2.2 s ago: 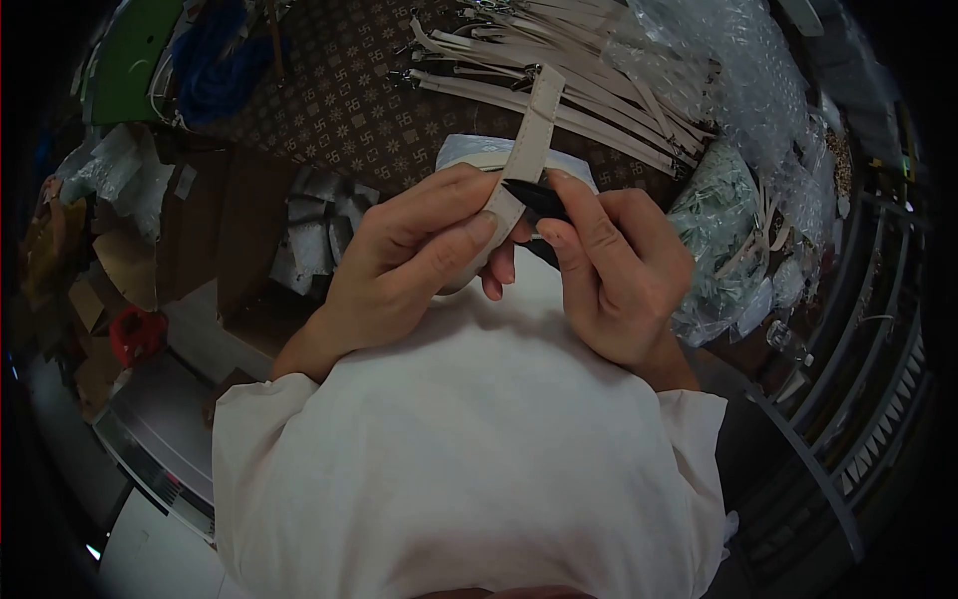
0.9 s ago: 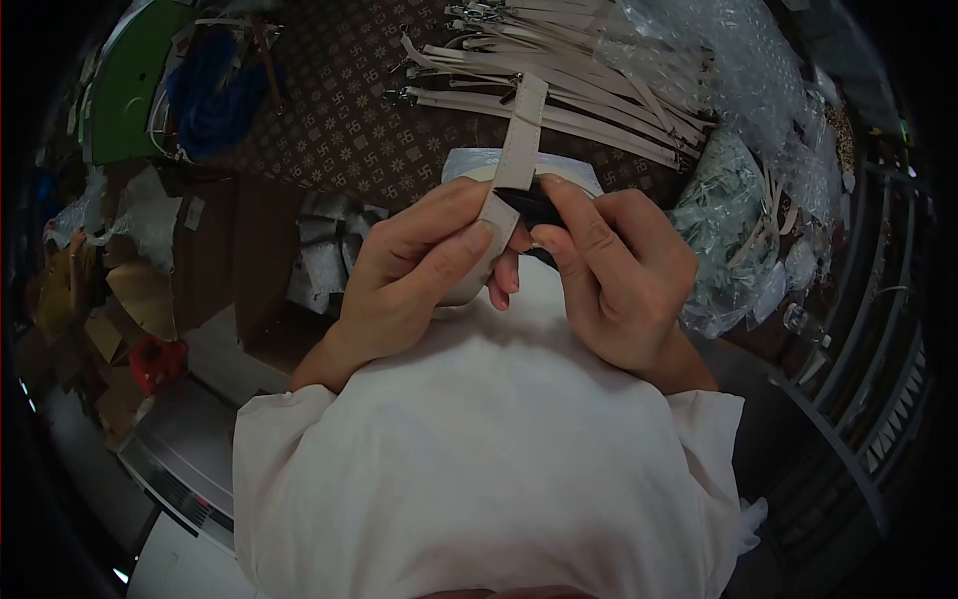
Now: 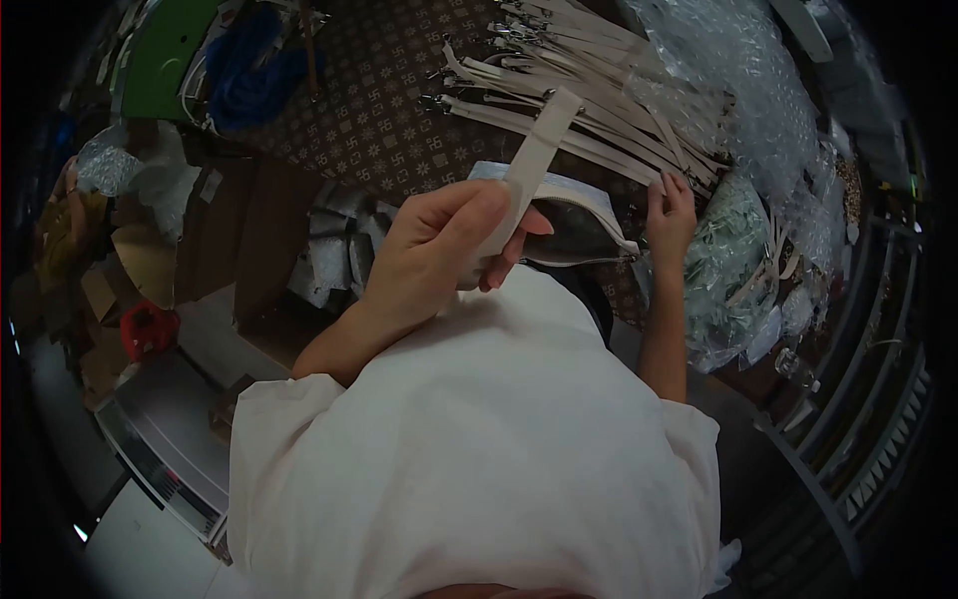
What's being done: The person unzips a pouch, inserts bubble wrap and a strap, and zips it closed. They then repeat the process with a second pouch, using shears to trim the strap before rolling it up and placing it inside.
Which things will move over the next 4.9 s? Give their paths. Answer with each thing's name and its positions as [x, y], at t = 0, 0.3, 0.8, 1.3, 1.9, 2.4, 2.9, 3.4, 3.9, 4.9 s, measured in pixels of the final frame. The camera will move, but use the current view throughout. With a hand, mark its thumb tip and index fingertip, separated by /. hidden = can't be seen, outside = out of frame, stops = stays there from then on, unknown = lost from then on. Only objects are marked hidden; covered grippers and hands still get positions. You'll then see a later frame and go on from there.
beige strap with metal clasps: [512, 198] [395, 182] [299, 135] [427, 175] [499, 145] [508, 136] [548, 102] [550, 210] [540, 194] [518, 159]
pale blue zippered pouch: [557, 217] [557, 217] [557, 217] [557, 217] [557, 217] [557, 217] [562, 171] [564, 198] [547, 192] [536, 151]
left hand: [491, 201]/[539, 210] [293, 146]/[406, 122] [175, 266]/[280, 280] [415, 109]/[416, 65] [411, 108]/[493, 142] [465, 119]/[515, 135] [510, 100]/[526, 119] [548, 211]/[526, 207] [537, 227]/[535, 229] [491, 220]/[485, 217]
right hand: [650, 183]/[660, 171] [430, 250]/[426, 250] [417, 81]/[419, 69] [525, 247]/[536, 257] [549, 131]/[534, 126] [550, 107]/[535, 107] [558, 216]/[566, 195] [572, 241]/[570, 233] [572, 247]/[572, 243] [570, 212]/[573, 197]

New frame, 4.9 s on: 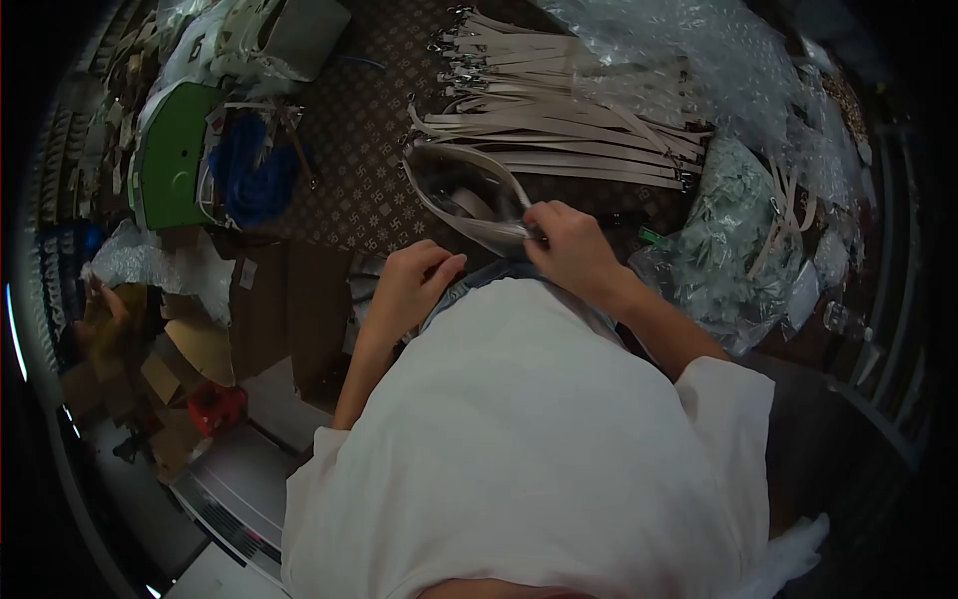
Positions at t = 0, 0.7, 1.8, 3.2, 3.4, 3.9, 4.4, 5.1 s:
beige strap with metal clasps: [472, 205] [377, 230] hidden hidden hidden hidden hidden hidden
pale blue zippered pouch: [469, 199] [375, 227] [361, 233] [325, 313] [311, 325] hidden hidden hidden
pale blue zippered pouch: hidden hidden hidden hidden hidden outside outside [482, 151]
left hand: [461, 266]/[459, 265] [402, 286]/[426, 287] [401, 293]/[421, 307] [320, 345]/[318, 330] [327, 339]/[333, 328] [365, 139]/[343, 136] unknown
right hand: [534, 239]/[533, 224] [425, 286]/[420, 282] [367, 248]/[371, 237] [313, 278]/[282, 244] [373, 181]/[361, 143] outside outside [514, 238]/[514, 205]

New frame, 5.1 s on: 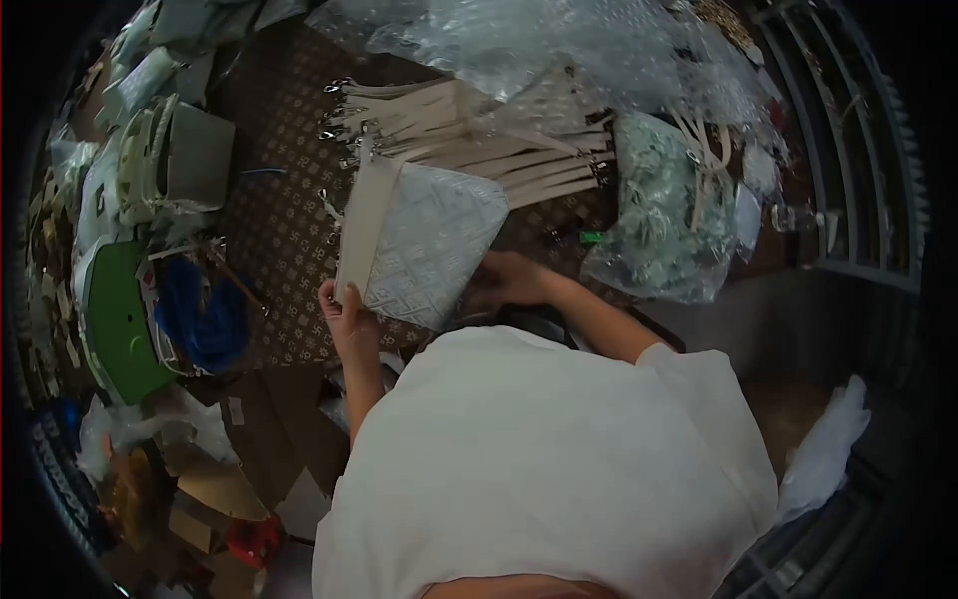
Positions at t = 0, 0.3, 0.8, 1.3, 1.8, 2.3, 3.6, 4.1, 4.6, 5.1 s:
pale blue zippered pouch: [419, 243] [487, 295] [470, 320] [473, 322] [498, 315] [499, 334] stops
piece of bubble wrap: hidden hidden hidden hidden [539, 109] [404, 269] [373, 248] [381, 261] [484, 331] [484, 326]
small desiccant packet: hidden hidden [674, 205] [692, 202] [488, 127] hidden hidden hidden hidden hidden
left hand: [342, 290]/[339, 280] [411, 305]/[406, 307] [426, 330]/[422, 302] [431, 328]/[421, 292] [453, 323]/[440, 287] [330, 315]/[354, 272] [302, 290]/[301, 255] [314, 294]/[290, 281] [450, 351]/[461, 323] [460, 363]/[445, 303]
right hand: [474, 301]/[461, 269] [690, 204]/[687, 201] [667, 205]/[672, 209] [692, 193]/[702, 201] [489, 118]/[491, 99] [382, 234]/[365, 250] [437, 216]/[405, 195] [512, 212]/[461, 134] [535, 323]/[523, 318] [544, 307]/[525, 293]

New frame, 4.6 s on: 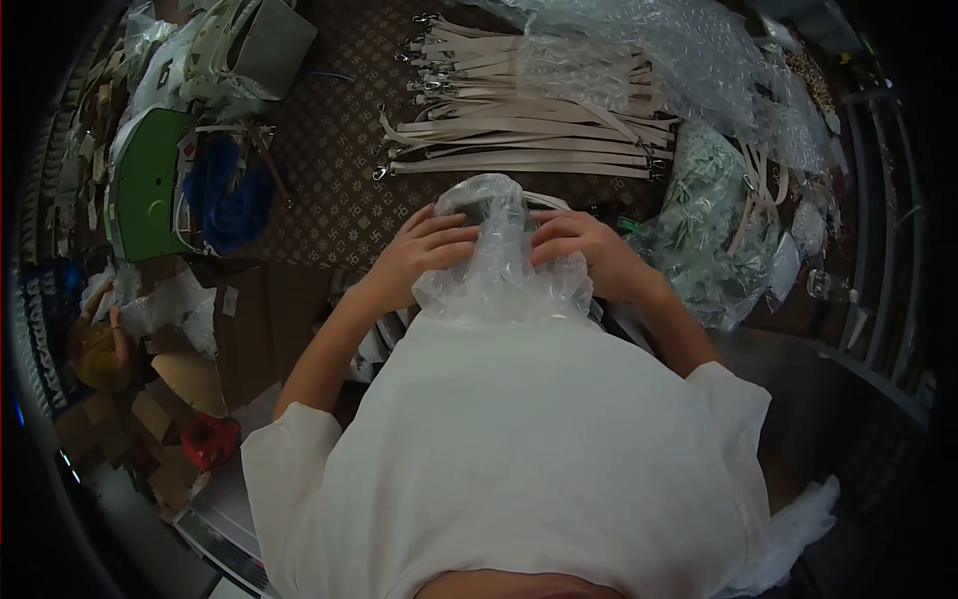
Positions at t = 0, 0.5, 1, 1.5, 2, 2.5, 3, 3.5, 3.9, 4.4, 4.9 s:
black thread shears: [605, 213] [605, 213] [605, 213] [605, 213] [605, 213] [605, 213] [605, 213] [605, 213] [605, 213] [605, 213] [552, 224]
pale blue zippered pouch: [531, 210] [531, 210] [503, 227] [501, 226] [506, 234] [502, 243] stops
piece of bubble wrap: [497, 258] [497, 237] [505, 236] [517, 241] [529, 247] [500, 263] stops
beige strap with metal clasps: hidden hidden hidden hidden [534, 127] [515, 179] [538, 193] [544, 223] [501, 193] [287, 255] [302, 304]
left hand: [456, 275]/[476, 249] [462, 280]/[467, 212] [471, 258]/[483, 247] [497, 262]/[497, 260] [498, 268]/[498, 265] [492, 194]/[498, 185] [423, 273]/[437, 284] [421, 307]/[450, 309] [446, 229]/[439, 208] [170, 261]/[181, 219] [279, 290]/[314, 245]
right hand: [551, 269]/[540, 258] [565, 246]/[550, 220] [540, 266]/[556, 258] [539, 282]/[558, 281] [563, 132]/[563, 124] [534, 157]/[535, 150] [671, 108]/[670, 110] [682, 120]/[678, 122] [591, 204]/[571, 183] [581, 147]/[578, 139] [622, 192]/[623, 180]

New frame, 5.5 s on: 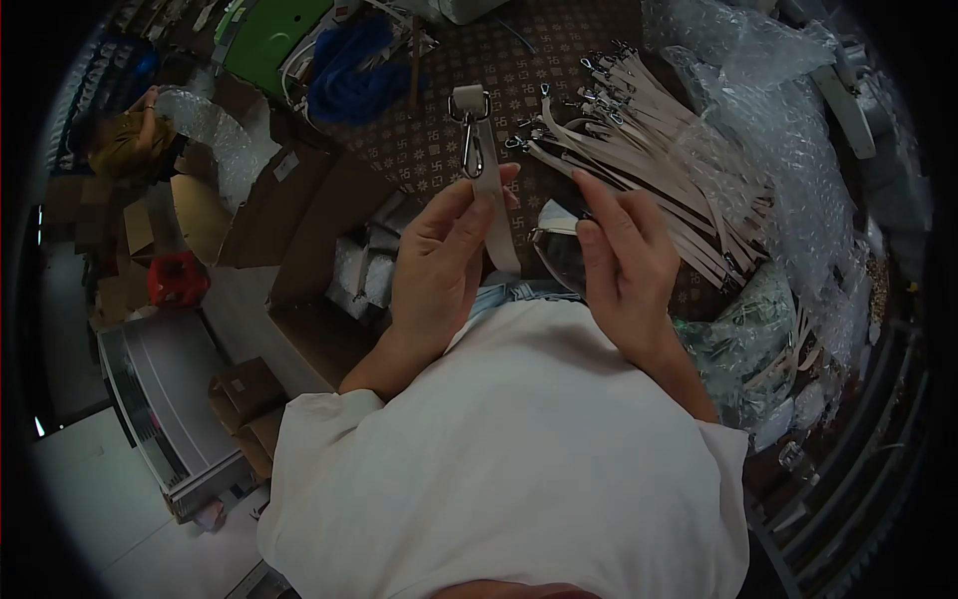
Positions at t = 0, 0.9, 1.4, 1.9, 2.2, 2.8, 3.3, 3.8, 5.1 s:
black thread shears: [587, 213] [494, 230] [493, 234] [498, 237] [538, 249] [572, 187] [602, 169] [606, 207] [559, 224]
beige strap with metal clasps: [488, 195] [456, 228] [461, 237] [465, 239] [471, 234] [510, 214] [530, 222] [520, 216] [530, 227]
left hand: [479, 198]/[504, 169] [428, 223]/[440, 208] [443, 237]/[454, 222] [447, 237]/[458, 222] [442, 232]/[457, 216] [487, 216]/[514, 222] [511, 231]/[545, 226] [508, 221]/[544, 221] [515, 233]/[545, 244]
right hand: [583, 221]/[586, 173] [525, 258]/[516, 211] [523, 261]/[512, 218] [530, 260]/[516, 221] [515, 256]/[519, 225] [512, 202]/[506, 199] [562, 170]/[559, 195] [623, 212]/[637, 174] [569, 253]/[570, 218]

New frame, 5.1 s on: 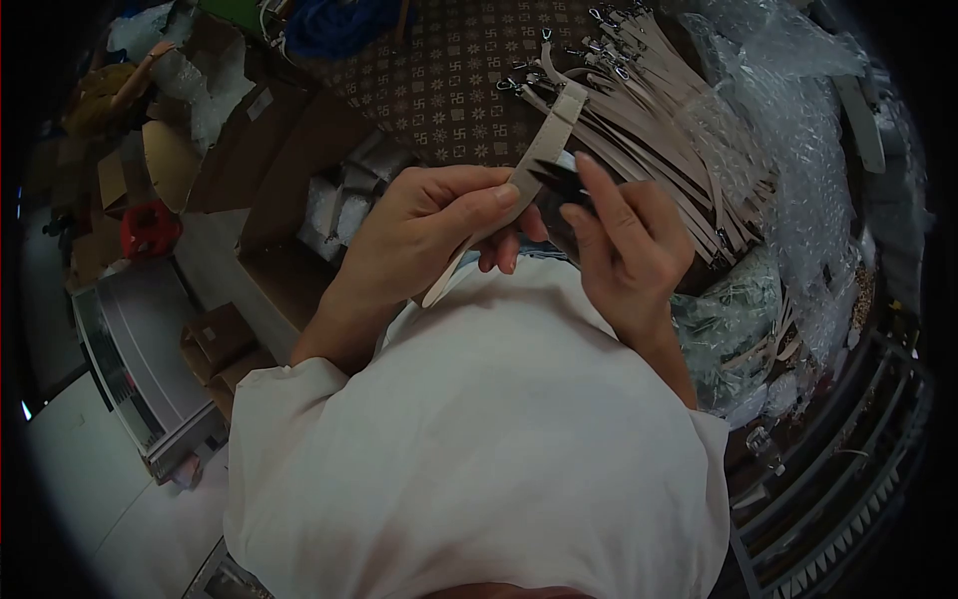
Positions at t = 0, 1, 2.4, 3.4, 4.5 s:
black thread shears: [566, 181] hidden hidden hidden [711, 291]
pale blue zippered pouch: [569, 217] [569, 217] [569, 217] [640, 165] [588, 205]
beige strap with metal clasps: [525, 180] [301, 164] [507, 144] [534, 150] hidden
left hand: [508, 186]/[541, 200] [269, 184]/[375, 194] [422, 130]/[520, 176] [536, 202]/[547, 174] [585, 242]/[578, 231]
right hand: [567, 214]/[575, 175] [473, 149]/[440, 130] [607, 133]/[595, 146] [663, 130]/[690, 111] [613, 267]/[613, 265]

